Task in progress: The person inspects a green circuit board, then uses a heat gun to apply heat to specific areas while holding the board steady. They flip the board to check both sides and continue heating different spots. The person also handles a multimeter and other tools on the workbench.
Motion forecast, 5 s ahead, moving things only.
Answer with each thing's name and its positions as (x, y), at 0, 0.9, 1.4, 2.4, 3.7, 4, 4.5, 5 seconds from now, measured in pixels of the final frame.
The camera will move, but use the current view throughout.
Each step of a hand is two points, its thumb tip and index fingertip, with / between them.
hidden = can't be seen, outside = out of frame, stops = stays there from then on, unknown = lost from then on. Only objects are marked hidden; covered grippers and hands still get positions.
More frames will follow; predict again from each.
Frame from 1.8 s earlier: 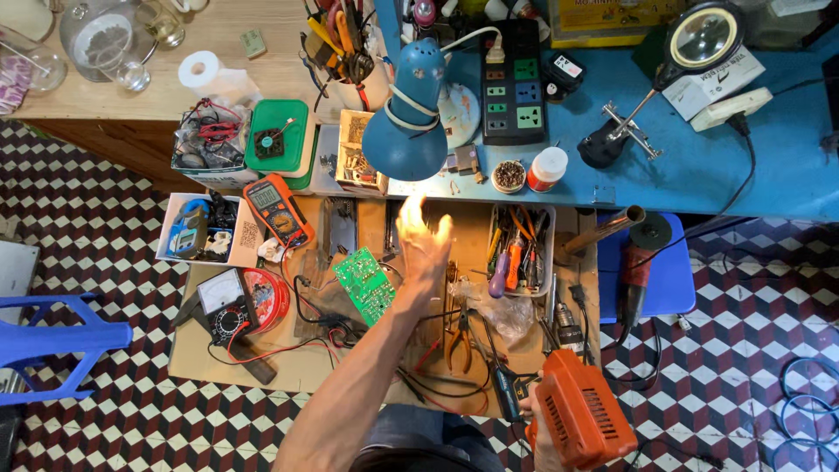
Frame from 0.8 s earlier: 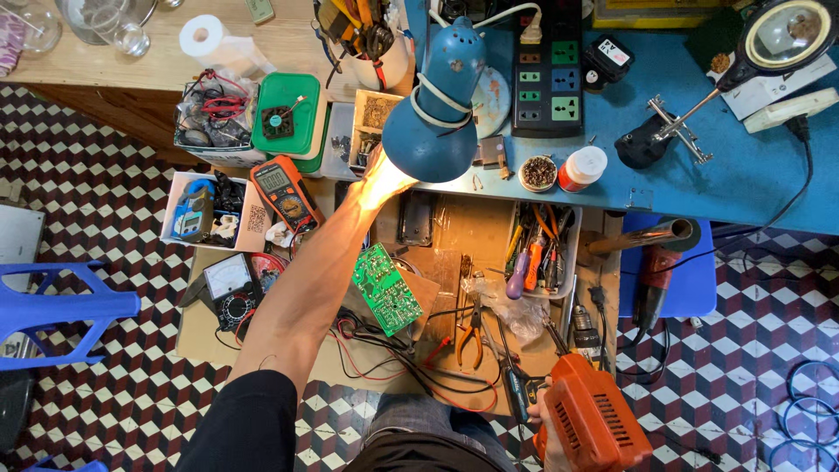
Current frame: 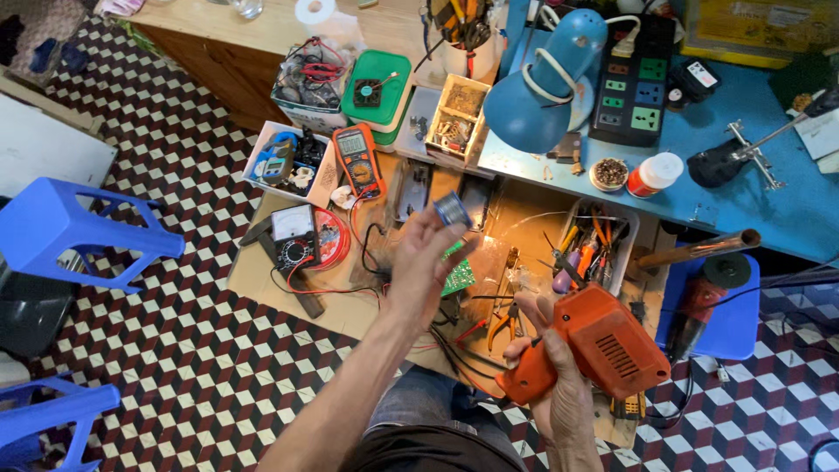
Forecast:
orange soldering gun: (603, 344) (497, 357) (466, 356) (494, 367) (494, 345) (484, 342) (474, 331) (469, 324)
small spool of solder wire: (452, 211) (359, 260) (380, 306) (292, 272) hidden hidden hidden hidden
left hand: (458, 232)/(448, 210) (361, 271)/(362, 252) (370, 301)/(377, 295) (311, 238)/(322, 238) (418, 237)/(418, 240) (417, 235)/(420, 237) (424, 236)/(419, 236) (426, 241)/(419, 241)
right hand: (551, 336)/(543, 303) (449, 338)/(463, 317) (424, 338)/(436, 323) (448, 341)/(465, 320) (454, 324)/(468, 315) (442, 329)/(444, 333) (433, 319)/(439, 323) (428, 313)/(458, 303)

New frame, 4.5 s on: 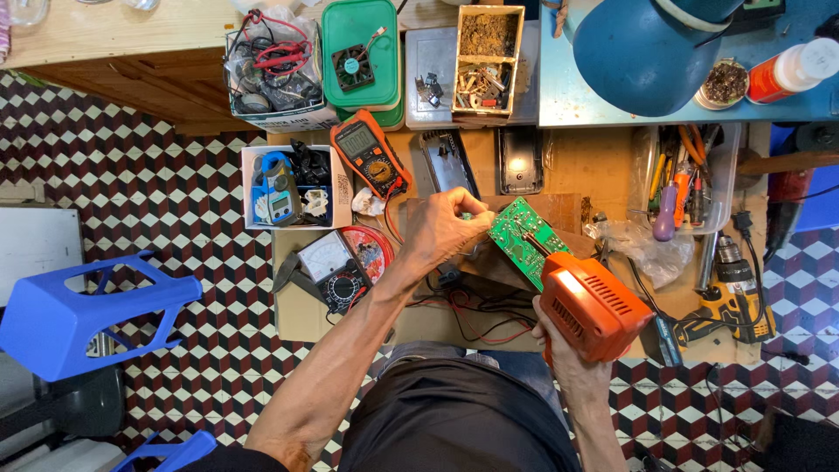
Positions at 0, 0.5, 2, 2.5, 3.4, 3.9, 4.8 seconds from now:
right hand: (538, 307)/(542, 306) (532, 305)/(559, 278) (533, 305)/(565, 276) (535, 305)/(567, 277) (535, 306)/(568, 275) (533, 305)/(562, 276) (532, 306)/(568, 272)

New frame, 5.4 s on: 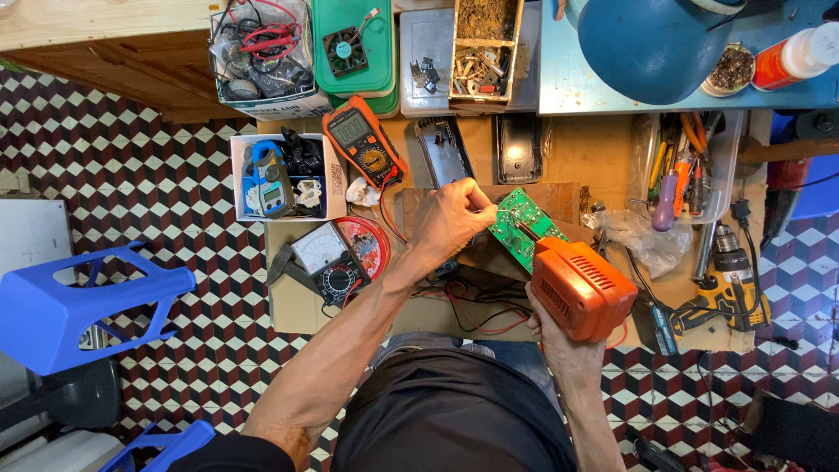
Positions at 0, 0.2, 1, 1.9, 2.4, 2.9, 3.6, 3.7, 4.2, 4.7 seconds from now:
orange soldering gun: (581, 288) (580, 289) (584, 291) (589, 298) (583, 294) (581, 293) (582, 292) (582, 293) (585, 295) (599, 305)
left hand: (493, 208)/(481, 209) (493, 208)/(481, 209) (492, 209)/(481, 211) (495, 211)/(480, 212) (494, 210)/(480, 212) (494, 212)/(483, 213) (495, 211)/(483, 214) (495, 211)/(483, 214) (494, 209)/(482, 210) (420, 187)/(413, 189)
right hand: (528, 295)/(562, 263) (527, 296)/(565, 262) (530, 296)/(560, 267) (536, 303)/(539, 295) (527, 298)/(560, 267) (526, 298)/(561, 267) (525, 297)/(561, 267) (525, 297)/(561, 266) (531, 300)/(542, 283) (545, 305)/(548, 297)

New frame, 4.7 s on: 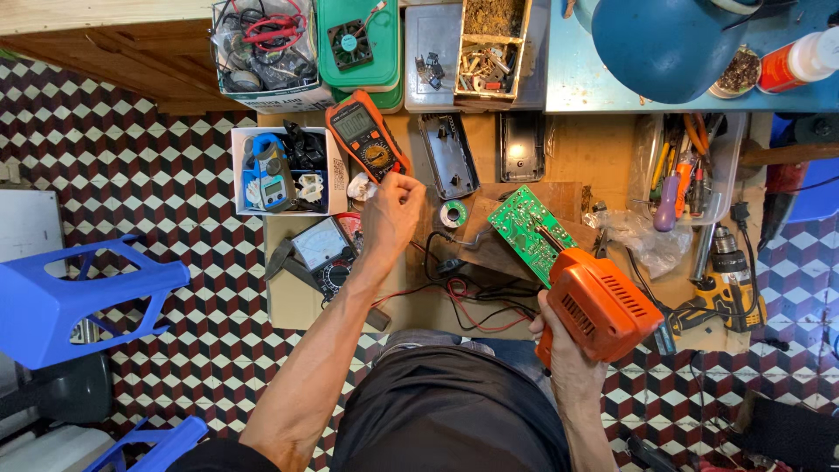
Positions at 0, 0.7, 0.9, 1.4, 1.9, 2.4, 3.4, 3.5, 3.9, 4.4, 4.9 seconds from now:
orange soldering gun: (600, 304) (707, 291) (735, 226) (721, 216) stops
green circuit board: (535, 236) (535, 236) (535, 236) (535, 236) (546, 227) (548, 224) (543, 231) (544, 231) (545, 235) (540, 243) (535, 247)
left hand: (423, 184)/(415, 185) (505, 277)/(492, 263) (508, 268)/(497, 262) (490, 260)/(484, 260) (520, 217)/(522, 202) (533, 206)/(526, 194) (536, 204)/(524, 195) (536, 205)/(525, 197) (532, 204)/(527, 198) (523, 220)/(525, 213) (515, 223)/(519, 222)
right hand: (546, 303)/(549, 295) (692, 299)/(737, 306) (718, 246)/(767, 252) (610, 268)/(652, 242) (528, 255)/(570, 201) (528, 253)/(572, 196) (524, 262)/(578, 204) (523, 263)/(578, 205) (518, 266)/(570, 208) (515, 271)/(565, 215) (512, 273)/(557, 219)

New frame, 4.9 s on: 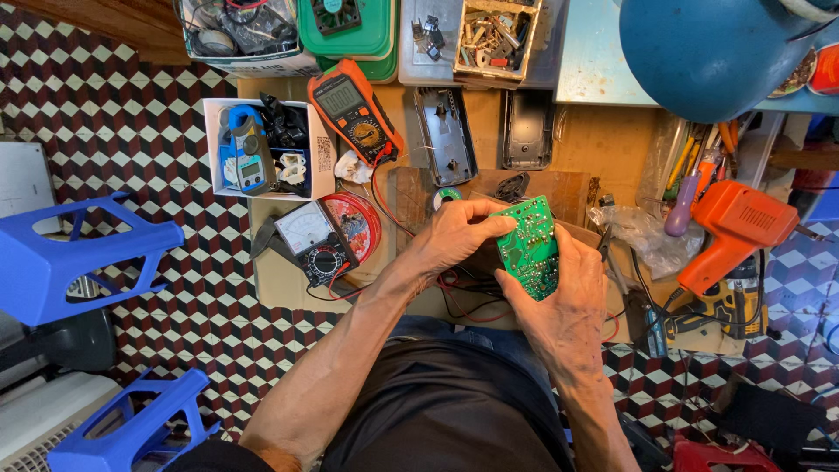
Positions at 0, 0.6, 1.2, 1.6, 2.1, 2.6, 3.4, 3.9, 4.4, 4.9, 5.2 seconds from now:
orange soldering gun: (738, 226) (738, 226) (738, 226) (738, 226) (738, 226) (738, 226) (785, 293) (620, 288) (617, 280) (625, 278) (624, 278)
green circuit board: (530, 249) (525, 252) (525, 248) (536, 248) (543, 243) (533, 226) (532, 223) (538, 223) stops
left hand: (510, 222)/(515, 218) (512, 228)/(509, 223) (514, 217)/(510, 220) (526, 225)/(522, 214) (539, 228)/(528, 206) (515, 209)/(509, 196) (515, 203)/(509, 190) (517, 206)/(511, 190) (520, 208)/(514, 194) stops
right hand: (502, 277)/(556, 223) (499, 281)/(554, 226) (502, 283)/(558, 224) (509, 279)/(571, 222) (514, 270)/(576, 215) (696, 252)/(765, 253) (712, 300)/(746, 288) (561, 297)/(578, 284) (561, 291)/(577, 274) stops

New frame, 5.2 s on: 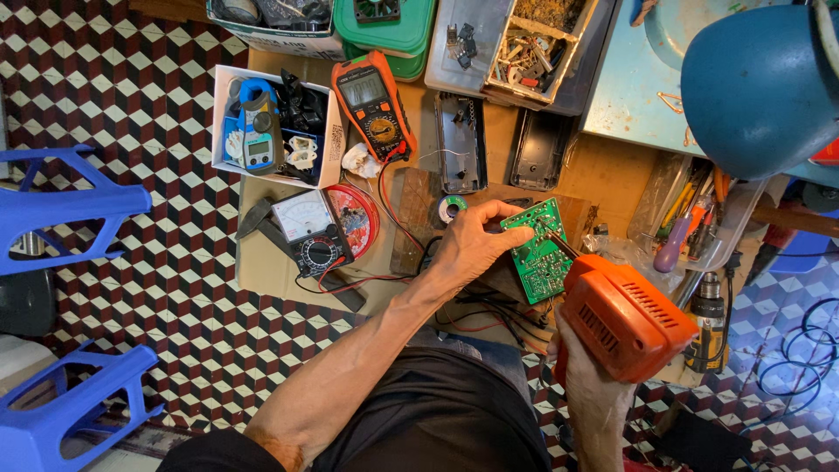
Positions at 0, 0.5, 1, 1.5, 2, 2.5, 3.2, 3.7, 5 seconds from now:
orange soldering gun: (627, 317) (628, 316) (631, 312) (631, 313) (627, 314) (624, 316) (656, 332) (731, 385) (744, 281)
left hand: (526, 233)/(522, 218) (526, 233)/(527, 210) (530, 233)/(530, 212) (529, 235)/(530, 213) (531, 234)/(530, 212) (532, 232)/(527, 212) (523, 226)/(520, 211) (518, 216)/(519, 206) (512, 219)/(512, 212)
right hand: (561, 317)/(570, 307) (561, 316)/(576, 300) (569, 314)/(577, 304) (568, 316)/(576, 306) (569, 319)/(591, 294) (567, 320)/(609, 287) (587, 323)/(603, 315) (653, 351)/(702, 343) (665, 273)/(714, 280)

